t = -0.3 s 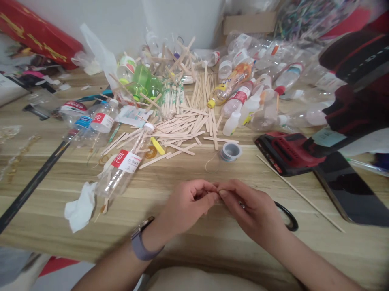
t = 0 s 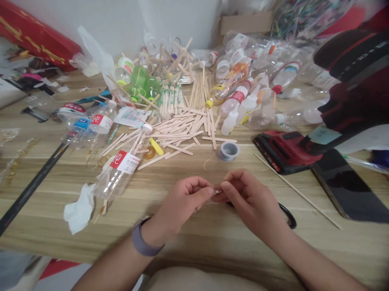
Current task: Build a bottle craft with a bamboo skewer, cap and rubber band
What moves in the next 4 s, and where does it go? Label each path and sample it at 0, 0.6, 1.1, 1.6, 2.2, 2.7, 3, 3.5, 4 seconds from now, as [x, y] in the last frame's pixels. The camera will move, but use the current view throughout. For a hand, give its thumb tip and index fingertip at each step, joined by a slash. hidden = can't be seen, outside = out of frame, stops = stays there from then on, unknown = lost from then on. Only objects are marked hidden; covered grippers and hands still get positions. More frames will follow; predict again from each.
small white tube piece: [217, 192] hidden hidden hidden [213, 198] [218, 200] [220, 201] [218, 196] [219, 192]
thin gray string: hidden [205, 191] [209, 191] [214, 191] [213, 190] [212, 188] [214, 192] [213, 190] [212, 187]
right hand: [222, 182]/[224, 185] [219, 193]/[217, 202] [223, 194]/[218, 202] [221, 191]/[217, 199] [221, 191]/[217, 196] [219, 193]/[215, 197] [227, 189]/[224, 196] [221, 189]/[221, 197] [233, 181]/[236, 193]

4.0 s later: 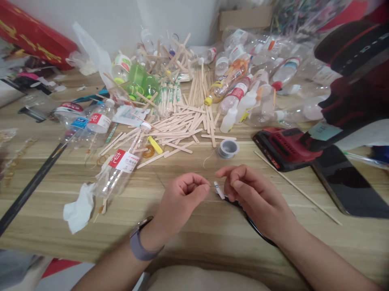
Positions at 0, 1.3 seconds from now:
small white tube piece: [219, 190] [212, 181]
right hand: [232, 178]/[235, 190] [229, 179]/[228, 186]

